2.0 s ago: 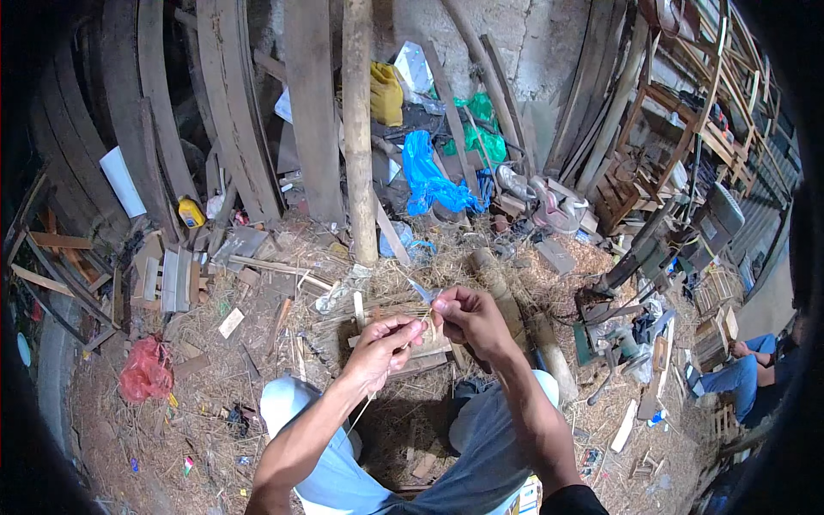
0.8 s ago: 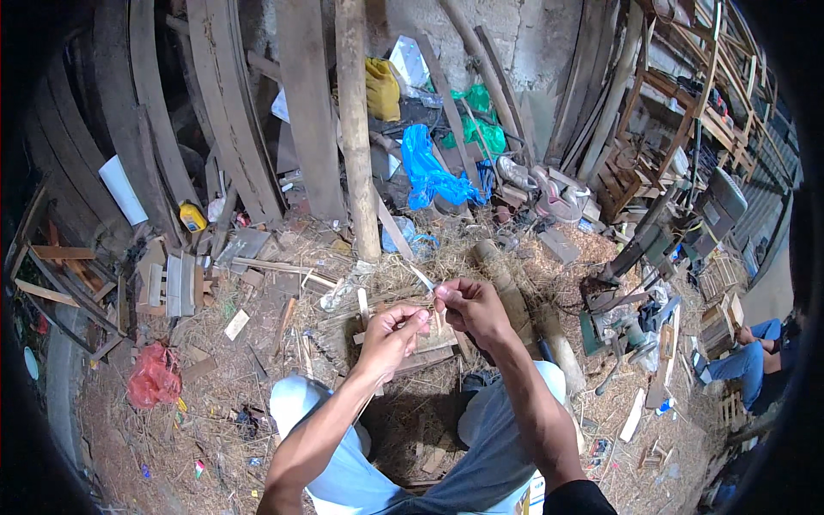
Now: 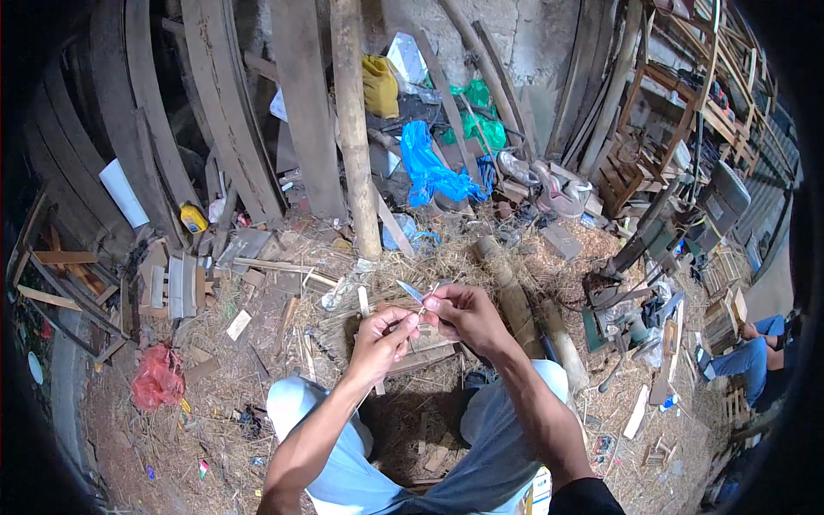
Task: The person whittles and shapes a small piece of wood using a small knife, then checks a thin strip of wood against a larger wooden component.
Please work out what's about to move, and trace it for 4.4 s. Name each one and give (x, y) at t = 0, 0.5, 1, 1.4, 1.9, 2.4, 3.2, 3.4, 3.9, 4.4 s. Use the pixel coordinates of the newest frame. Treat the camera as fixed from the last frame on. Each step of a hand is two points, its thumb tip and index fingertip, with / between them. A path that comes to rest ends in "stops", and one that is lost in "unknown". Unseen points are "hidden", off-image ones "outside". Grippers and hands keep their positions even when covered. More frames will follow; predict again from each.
small knife: (415, 294) (424, 278) (433, 277) (426, 280) (513, 242) (470, 253) (452, 263) (462, 258) (456, 262) (426, 275)
thin wooden strip: (411, 323) (406, 330) (406, 315) (411, 319) (411, 324) (406, 318) (401, 308) stops
left hand: (414, 317)/(420, 321) (421, 311)/(427, 315) (413, 312)/(415, 312) (419, 320)/(418, 319) (425, 322)/(426, 321) (411, 320)/(409, 317) (403, 312)/(404, 308) stops
right hand: (430, 300)/(426, 307) (437, 284)/(434, 294) (447, 288)/(437, 278) (439, 288)/(430, 298) (513, 245)/(502, 256) (469, 264)/(458, 275) (458, 280)/(453, 286) (465, 272)/(454, 285) (461, 275)/(453, 281) (442, 289)/(435, 297)

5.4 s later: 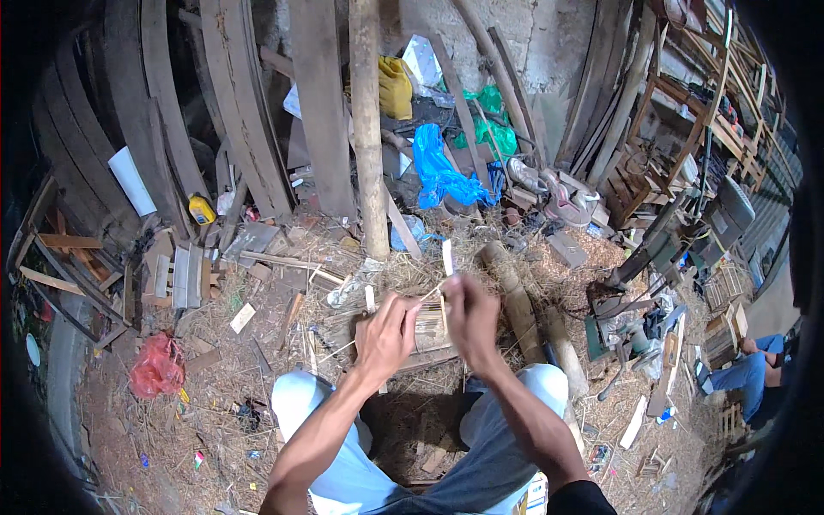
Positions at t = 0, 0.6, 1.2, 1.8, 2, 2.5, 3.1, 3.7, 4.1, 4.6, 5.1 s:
small knife: (448, 263) (415, 282) (452, 261) (433, 271) (441, 265) (433, 270) (431, 277) (437, 269) (460, 263) (438, 271) (441, 269)
right hand: (456, 281)/(448, 285) (429, 302)/(425, 304) (452, 282)/(447, 291) (436, 300)/(429, 298) (445, 290)/(442, 288) (441, 298)/(434, 292) (440, 296)/(436, 299) (444, 293)/(438, 293) (464, 278)/(455, 283) (445, 291)/(440, 295) (449, 286)/(442, 290)

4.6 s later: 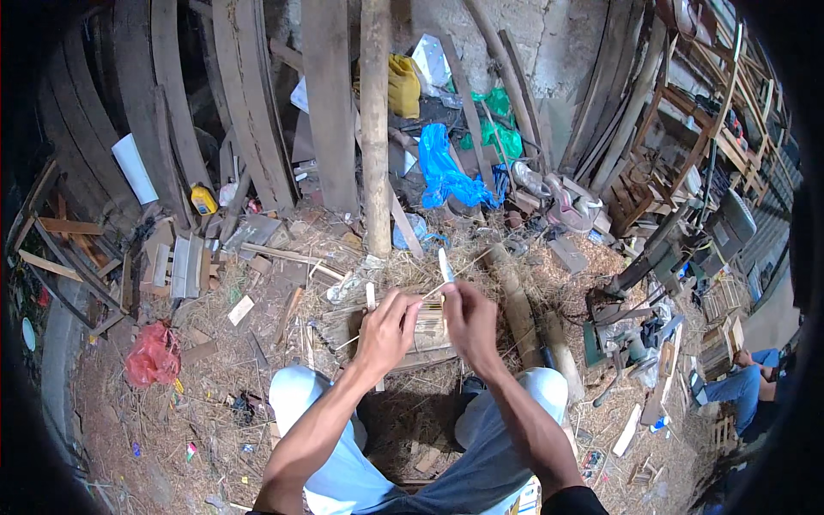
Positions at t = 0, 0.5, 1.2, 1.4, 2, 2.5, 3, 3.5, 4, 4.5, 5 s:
small knife: (445, 270) (449, 268) (427, 278) (445, 264) (447, 266) (442, 266) (465, 259) (429, 278) (462, 260) (460, 259) (423, 275)
right hand: (451, 290)/(446, 295) (456, 286)/(448, 289) (438, 297)/(433, 299) (450, 286)/(444, 288) (454, 288)/(446, 294) (447, 290)/(444, 293) (467, 274)/(458, 282) (438, 300)/(427, 302) (464, 279)/(455, 289) (461, 280)/(454, 284) (439, 294)/(430, 296)

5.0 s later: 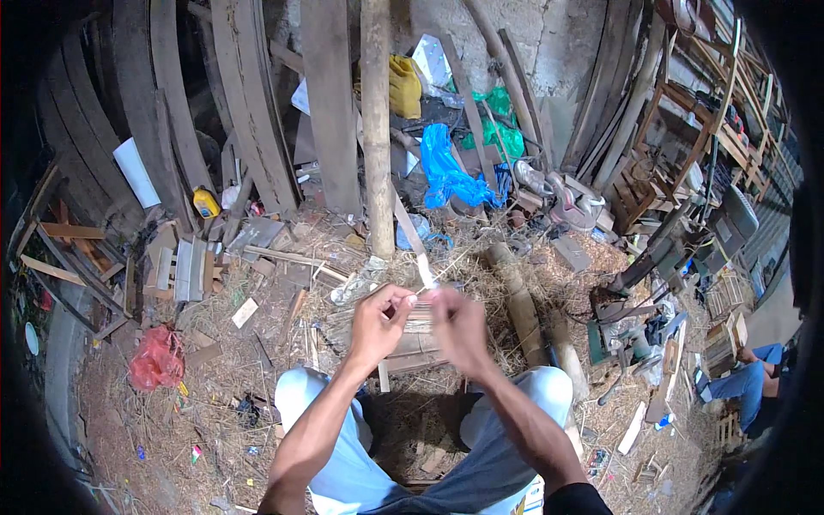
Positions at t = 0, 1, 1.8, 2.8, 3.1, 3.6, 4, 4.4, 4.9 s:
small knife: (426, 276) (472, 273) (451, 270) (425, 293) (435, 280) (478, 256) (468, 256) (498, 245) (476, 254)
thin wooden strip: (420, 292) (406, 284) (426, 271) (444, 292) (443, 295) (442, 299) (443, 300) (441, 303) (428, 280)
left hand: (413, 299)/(412, 300) (400, 288)/(407, 297) (408, 300)/(414, 302) (427, 317)/(432, 322) (432, 315)/(435, 327) (422, 322)/(426, 331) (426, 323)/(429, 328) (420, 324)/(423, 330) (416, 308)/(424, 304)
right hand: (442, 294)/(433, 297) (456, 285)/(454, 291) (464, 289)/(453, 282) (441, 303)/(438, 313) (452, 290)/(447, 298) (483, 268)/(480, 280) (477, 275)/(471, 283) (513, 256)/(505, 262) (483, 271)/(474, 267)

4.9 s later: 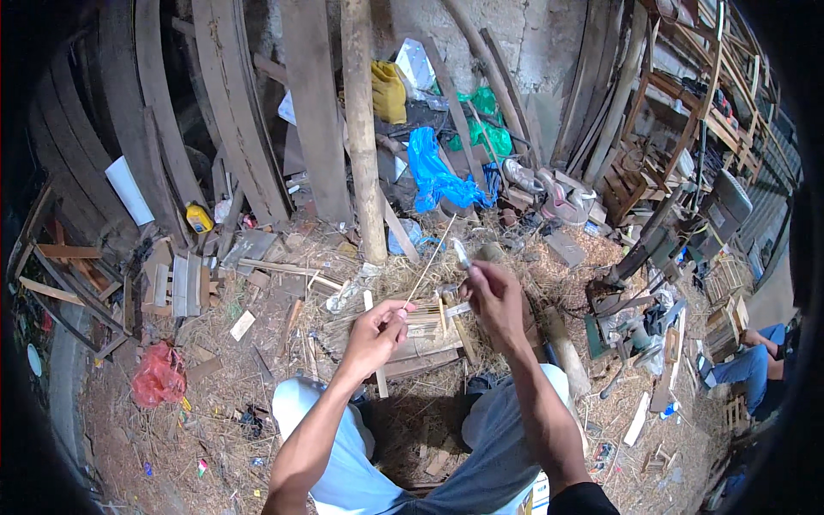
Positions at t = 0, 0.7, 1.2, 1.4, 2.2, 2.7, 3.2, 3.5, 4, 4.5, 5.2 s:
small knife: (463, 256) (428, 284) (466, 257) (426, 289) (434, 274) (425, 281) (441, 273) (441, 271) (441, 268) (431, 274) (476, 253)
thin wooden strip: (417, 285) (437, 296) (440, 302) (433, 303) (426, 304) (424, 307) (420, 306) (428, 307) stops
left hand: (407, 313)/(415, 308) (419, 321)/(424, 316) (417, 325)/(425, 322) (414, 326)/(422, 323) (418, 318)/(423, 308) (414, 320)/(416, 312) (408, 319)/(412, 308) (418, 319)/(421, 311) (416, 319)/(420, 313) (414, 319)/(416, 317) (402, 322)/(407, 321)
right hand: (471, 273)/(463, 269) (447, 289)/(445, 299) (469, 270)/(468, 284) (450, 290)/(448, 299) (446, 283)/(443, 297) (440, 293)/(434, 304) (459, 279)/(452, 291) (448, 282)/(447, 300) (450, 280)/(446, 297) (444, 288)/(440, 300) (485, 260)/(479, 274)

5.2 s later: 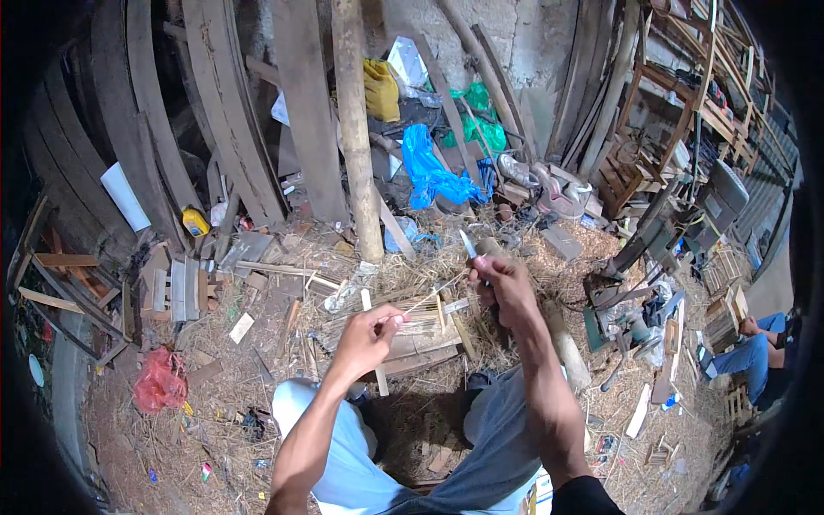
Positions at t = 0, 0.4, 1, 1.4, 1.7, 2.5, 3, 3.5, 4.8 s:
small knife: (470, 248) (477, 239) (469, 239) (452, 253) (432, 261) (478, 242) (447, 248) (478, 240) (479, 242)
thin wooden strip: (422, 301) (431, 298) (423, 293) (408, 284) (416, 298) (423, 301) (425, 290) (430, 282) (436, 282)
left hand: (398, 320)/(403, 318) (406, 319)/(409, 319) (393, 316)/(402, 314) (393, 305)/(397, 303) (406, 312)/(404, 310) (404, 318)/(405, 316) (401, 313)/(402, 312) (388, 309)/(391, 305) (392, 311)/(396, 303)
right hand: (479, 255)/(473, 270) (491, 243)/(483, 253) (486, 247)/(475, 248) (453, 267)/(450, 269) (444, 274)/(435, 277) (481, 255)/(473, 260) (459, 257)/(450, 264) (483, 252)/(478, 260) (488, 253)/(481, 257)

